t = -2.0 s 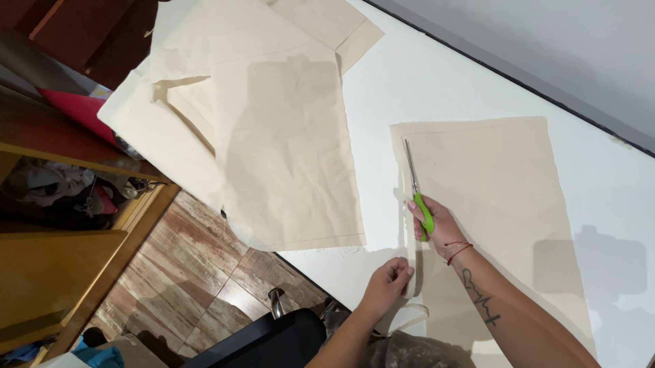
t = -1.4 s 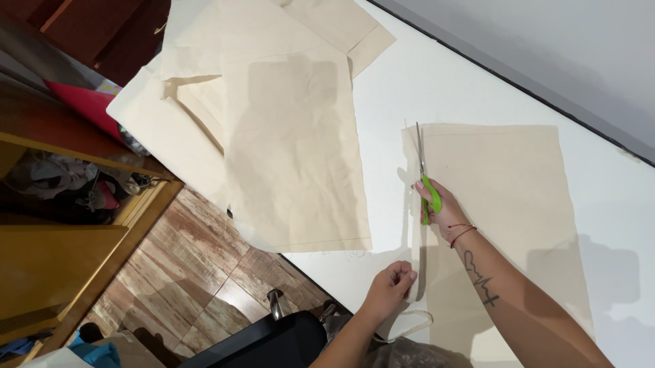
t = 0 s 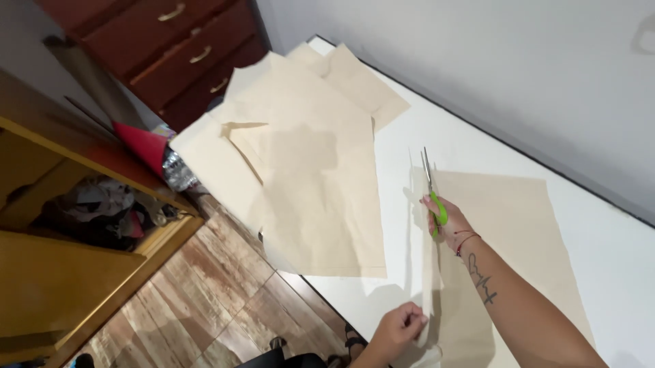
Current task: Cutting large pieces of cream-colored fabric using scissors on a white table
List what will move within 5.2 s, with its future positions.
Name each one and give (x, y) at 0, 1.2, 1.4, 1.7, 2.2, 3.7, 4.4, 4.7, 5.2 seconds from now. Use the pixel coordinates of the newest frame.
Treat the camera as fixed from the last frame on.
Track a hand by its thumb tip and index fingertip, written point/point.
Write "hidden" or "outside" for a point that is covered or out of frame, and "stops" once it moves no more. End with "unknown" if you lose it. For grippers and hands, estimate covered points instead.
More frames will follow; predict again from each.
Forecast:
green-handled scissors: (432, 191) hidden hidden outside outside hidden (348, 357) (335, 349) (333, 349)
long rectangular cream fabric panel: (507, 291) (507, 291) (507, 291) (518, 334) (516, 352) (474, 253) (446, 251) (430, 245) (424, 245)
left hand: (425, 317)/(423, 326) (465, 289)/(486, 276) (455, 218)/(465, 197) (444, 184)/(435, 167) (435, 198)/(428, 192) (325, 314)/(325, 312) (329, 318)/(321, 326) (326, 321)/(328, 323) (326, 321)/(329, 322)

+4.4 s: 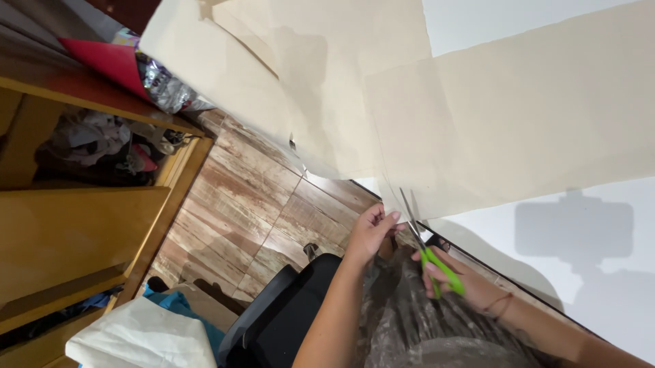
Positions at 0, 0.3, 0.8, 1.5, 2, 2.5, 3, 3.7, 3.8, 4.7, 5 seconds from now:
green-handled scissors: (424, 246) (411, 242) (407, 241) (406, 243) (413, 242) (416, 238) (402, 220) (391, 204) (389, 203) (386, 187) (380, 184)
long rectangular cream fabric panel: (558, 112) (535, 109) (528, 111) (496, 79) (470, 62) (454, 58) (442, 60) (436, 60) (434, 61) (447, 44) (447, 44)
short thin cream fabric strip: hidden hidden hidden hidden (383, 206) (379, 203) (373, 198) (368, 194) (366, 192) (365, 175) (359, 174)
left hand: (396, 213)/(388, 222) (394, 217)/(395, 218) (395, 217)/(397, 217) (390, 213)/(390, 216) (391, 211)/(389, 219) (389, 211)/(389, 217) (390, 214)/(387, 222) (385, 213)/(384, 220) (385, 214)/(385, 221) (367, 177)/(367, 182) (362, 177)/(363, 184)
right hand: (426, 265)/(413, 260) (407, 260)/(399, 255) (403, 261)/(396, 253) (402, 262)/(399, 260) (407, 262)/(404, 257) (414, 257)/(411, 252) (399, 236)/(400, 234) (388, 220)/(388, 219) (385, 219)/(387, 222) (384, 204)/(384, 199) (377, 199)/(379, 199)

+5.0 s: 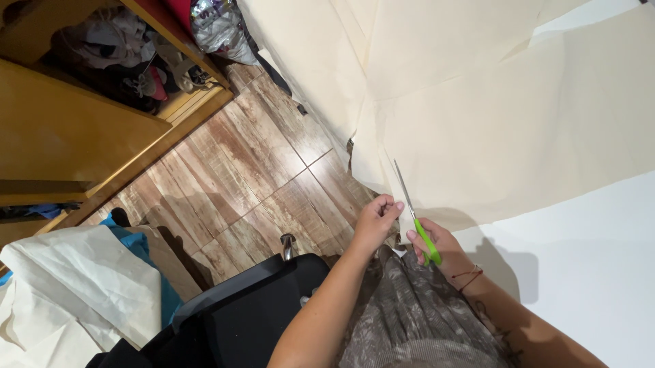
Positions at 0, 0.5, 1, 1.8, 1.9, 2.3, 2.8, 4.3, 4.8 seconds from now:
green-handled scissors: (414, 217) (412, 212) (406, 196) (398, 180) (397, 180) (392, 167) (389, 158) hidden outside
long rectangular cream fabric panel: (548, 118) (548, 118) (548, 118) (548, 118) (548, 118) (548, 118) (548, 118) (529, 138) (484, 146)
short thin cream fabric strip: (399, 199) (399, 197) (394, 192) (391, 191) (390, 191) (390, 191) (390, 189) hidden hidden
left hand: (402, 203)/(399, 210) (403, 208)/(400, 212) (400, 208)/(398, 211) (399, 215)/(396, 219) (398, 216)/(396, 220) (398, 217)/(396, 220) (398, 216)/(396, 221) (406, 223)/(393, 234) (331, 189)/(330, 184)
right hand: (408, 230)/(406, 229) (405, 227)/(405, 223) (398, 208)/(396, 206) (392, 191)/(390, 191) (391, 191)/(389, 191) (387, 178)/(385, 177) (382, 170)/(381, 172) unknown

